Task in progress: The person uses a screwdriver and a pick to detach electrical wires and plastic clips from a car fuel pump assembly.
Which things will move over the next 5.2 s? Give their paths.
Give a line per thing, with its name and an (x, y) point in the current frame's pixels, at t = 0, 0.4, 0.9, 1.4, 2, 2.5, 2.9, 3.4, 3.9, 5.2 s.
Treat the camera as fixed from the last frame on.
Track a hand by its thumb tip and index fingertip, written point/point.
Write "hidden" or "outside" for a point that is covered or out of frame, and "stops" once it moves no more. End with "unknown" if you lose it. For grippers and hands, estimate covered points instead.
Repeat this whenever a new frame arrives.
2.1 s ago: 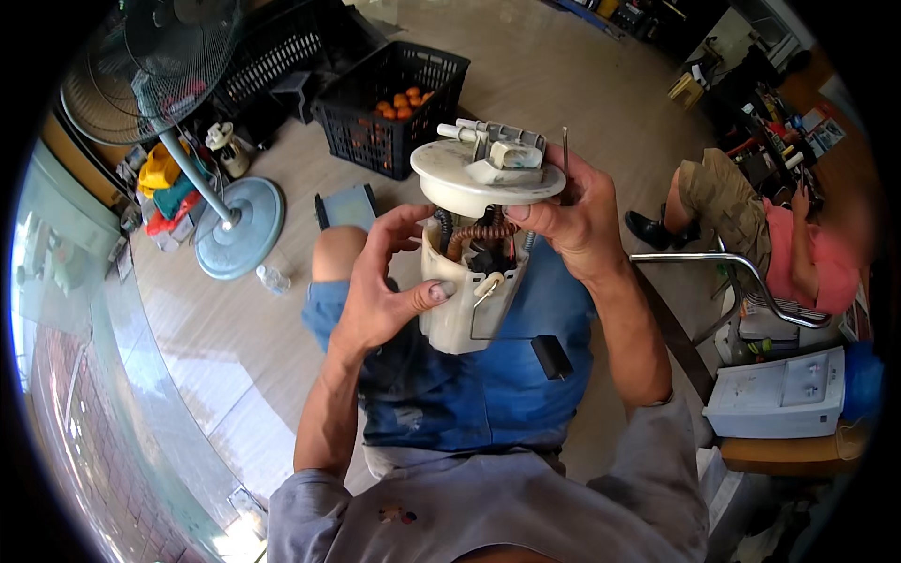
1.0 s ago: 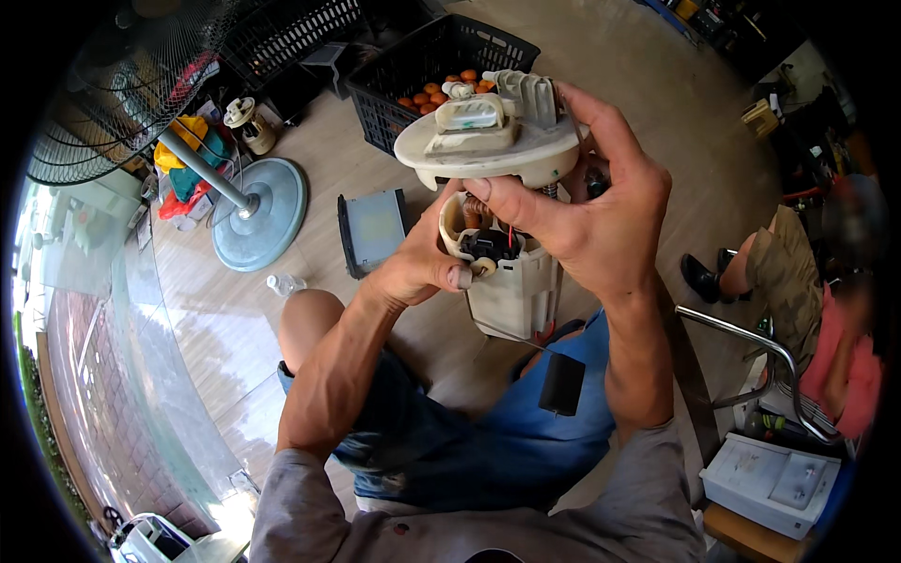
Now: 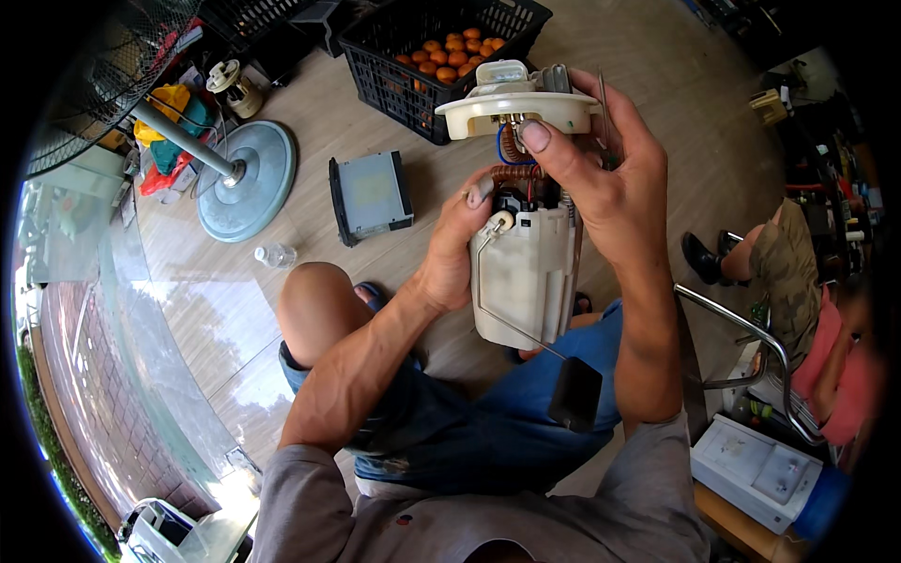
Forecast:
white fuel pump assembly with float arm: (521, 225) (521, 202) (504, 192) (492, 183) (501, 179) (503, 177) (467, 156) (465, 163) (466, 166) (437, 157)
green-handled screwdriver: (607, 127) (603, 113) (571, 117) (556, 114) (577, 118) (604, 113) (566, 142) (558, 157) (551, 168) (510, 127)
left hand: (478, 192)/(521, 171) (480, 165)/(527, 161) (456, 144)/(506, 162) (437, 132)/(497, 151) (442, 135)/(507, 151) (414, 182)/(502, 164) (409, 163)/(464, 135) (407, 176)/(461, 144) (427, 188)/(466, 143) (447, 184)/(418, 111)
right hand: (525, 132)/(560, 82) (528, 114)/(569, 71) (513, 109)/(550, 79) (505, 106)/(536, 83) (536, 104)/(532, 116) (555, 101)/(544, 116) (582, 135)/(575, 135) (569, 169)/(559, 143) (569, 184)/(549, 155) (537, 167)/(511, 118)

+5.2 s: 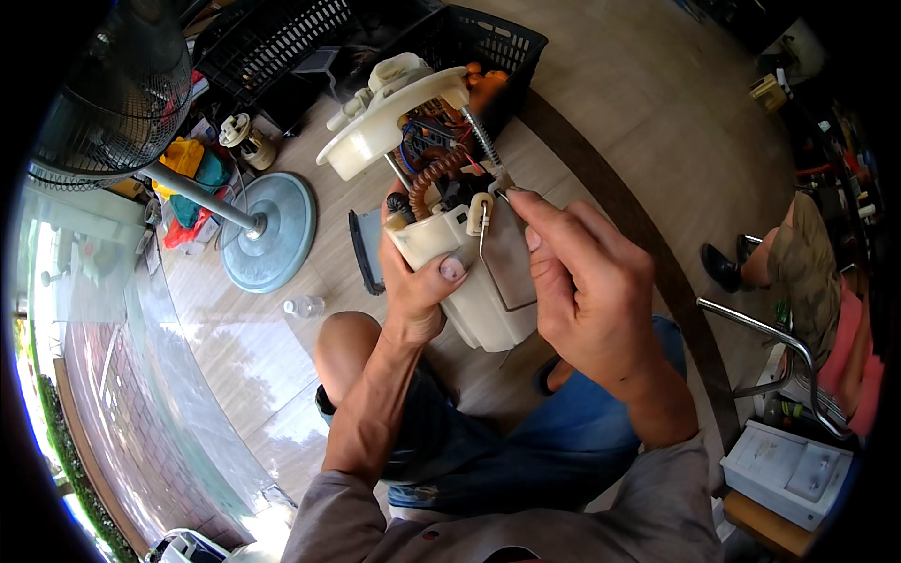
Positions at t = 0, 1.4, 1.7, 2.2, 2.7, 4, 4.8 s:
white fuel pump assembly with float arm: (448, 228) (455, 226) (453, 220) (472, 211) (456, 214) (420, 208) (436, 206)
green-handled screwdriver: (512, 203) (516, 220) (512, 201) (507, 213) (501, 225) (539, 210) (485, 212)
left hand: (459, 263)/(426, 177) (457, 273)/(435, 167) (455, 259)/(442, 171) (479, 242)/(456, 171) (484, 247)/(433, 163) (425, 215)/(400, 179) (443, 217)/(425, 179)
right hand: (542, 238)/(513, 196) (553, 258)/(523, 218) (549, 253)/(521, 198) (589, 245)/(571, 201) (539, 265)/(516, 224) (527, 213)/(535, 208) (505, 233)/(485, 194)

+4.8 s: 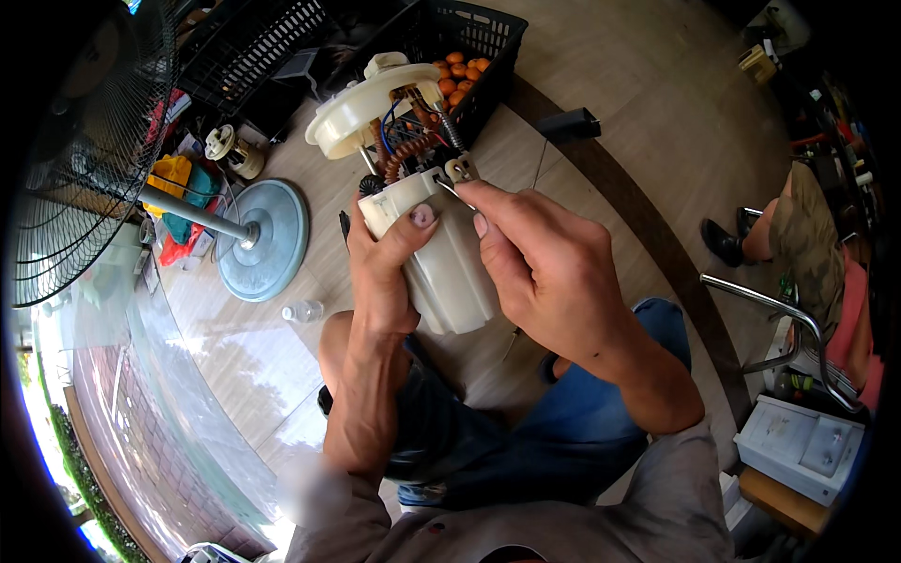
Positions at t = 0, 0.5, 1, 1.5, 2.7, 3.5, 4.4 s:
white fuel pump assembly with float arm: (420, 200) (419, 198) (421, 198) (426, 206) (437, 165) (406, 178) (400, 175)
green-handled screwdriver: (467, 203) (467, 200) (454, 190) (465, 194) hidden (445, 210) (430, 215)
left hand: (425, 211)/(407, 174) (432, 213)/(403, 169) (433, 221)/(402, 171) (458, 229)/(391, 170) (462, 189)/(417, 150) (363, 200)/(413, 184) (332, 202)/(368, 170)
right hand: (491, 223)/(466, 183) (490, 221)/(468, 181) (496, 227)/(466, 184) (513, 231)/(478, 191) (508, 210)/(503, 161) (448, 242)/(456, 205) (454, 233)/(488, 184)

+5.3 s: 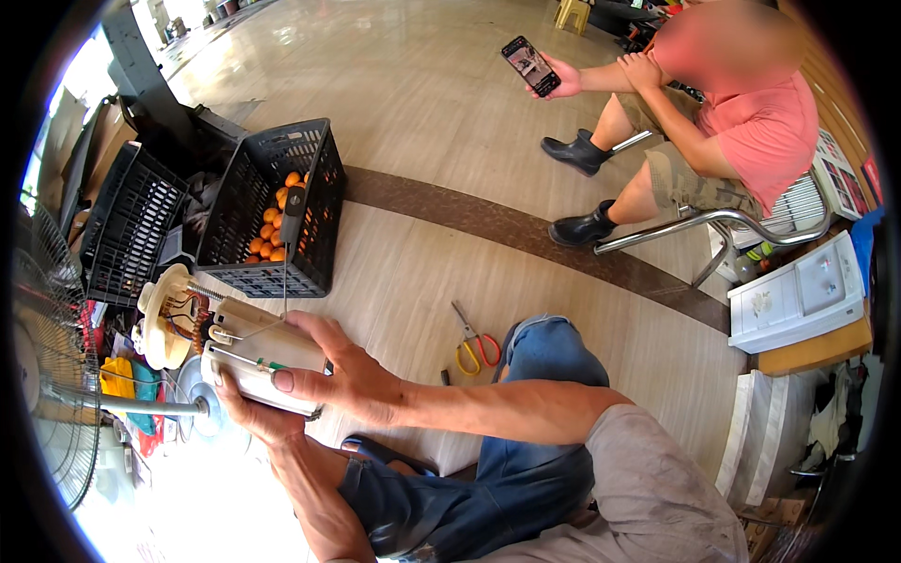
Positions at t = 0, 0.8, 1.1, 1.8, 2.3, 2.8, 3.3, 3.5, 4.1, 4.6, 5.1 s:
white fuel pump assembly with float arm: (237, 342) (241, 331) (240, 331) (242, 328) (253, 326) (269, 354) (285, 364) (303, 379) (430, 495) (448, 514) (485, 533)
green-handled screwdriver: (268, 369) (272, 377) (272, 387) (270, 388) (274, 386) (273, 407) (280, 424) (285, 441) (397, 533) (423, 549) outside
left hand: (212, 379)/(230, 333) (227, 375)/(237, 334) (234, 376)/(226, 339) (229, 369)/(235, 335) (239, 360)/(240, 328) (247, 372)/(265, 354) (257, 386)/(273, 362) (267, 401)/(284, 374) (418, 524)/(413, 423) (443, 539)/(434, 446) (483, 562)/(490, 476)
right hand: (277, 382)/(290, 320) (281, 405)/(293, 305) (284, 416)/(292, 309) (283, 416)/(289, 312) (286, 417)/(301, 315) (308, 439)/(314, 359) (403, 491)/(358, 437) (482, 491)/(384, 432) (485, 445)/(462, 387) (502, 496)/(465, 495) (528, 514)/(502, 508)

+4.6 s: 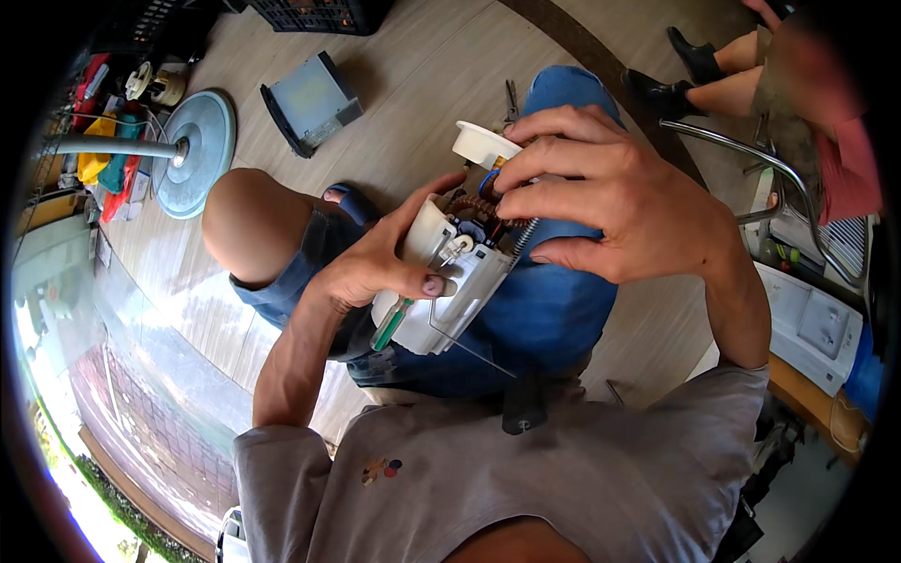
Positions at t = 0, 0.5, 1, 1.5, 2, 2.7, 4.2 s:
white fuel pump assembly with float arm: (462, 256) (489, 315) (484, 319) (491, 318) (492, 319) (493, 317) (499, 328)
green-handled screwdriver: (400, 312) (432, 357) (436, 356) (443, 353) (445, 353) (443, 358) (446, 362)
left hand: (444, 292)/(461, 176) (473, 358)/(511, 247) (477, 358)/(520, 253) (484, 360)/(528, 260) (479, 362)/(523, 257) (485, 357)/(520, 259) (493, 358)/(524, 262)
right hand: (551, 248)/(515, 214) (558, 303)/(534, 276) (548, 308)/(509, 288) (555, 315)/(512, 293) (542, 303)/(531, 298) (539, 307)/(528, 299) (559, 320)/(529, 305)

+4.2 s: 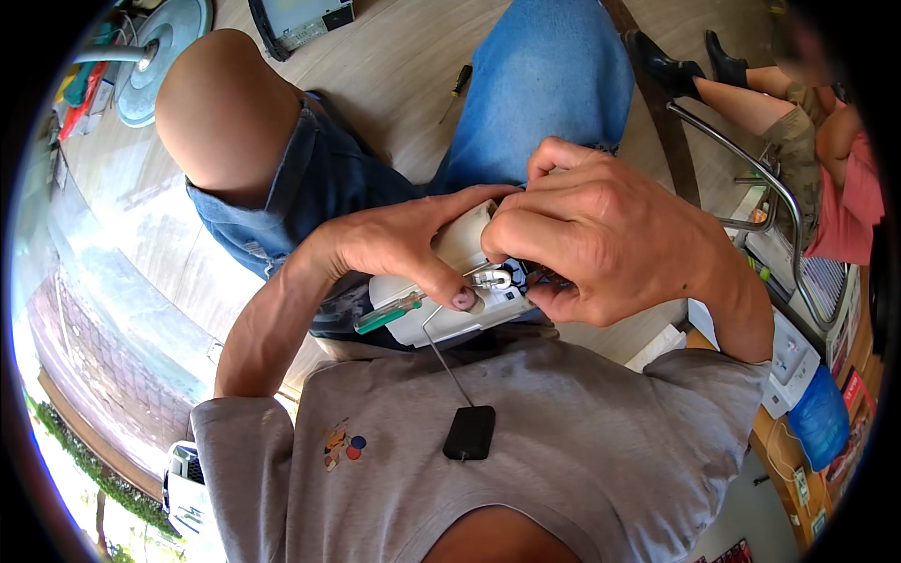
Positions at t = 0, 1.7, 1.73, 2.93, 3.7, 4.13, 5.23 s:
white fuel pump assembly with float arm: (476, 274) (486, 266) (486, 266) (501, 247) stops
green-handled screwdriver: (405, 305) (416, 302) (417, 302) (444, 270) (449, 258) (448, 253) (451, 250)
left hand: (464, 310)/(511, 203) (481, 305)/(519, 212) (481, 305)/(518, 210) (457, 284)/(462, 221) (411, 269)/(437, 235) (411, 267)/(437, 232) (419, 258)/(442, 228)
right hand: (548, 278)/(522, 256) (547, 273)/(533, 242) (547, 272)/(533, 243) (559, 270)/(546, 249) (567, 272)/(547, 250) (561, 269)/(540, 237) (561, 266)/(540, 242)

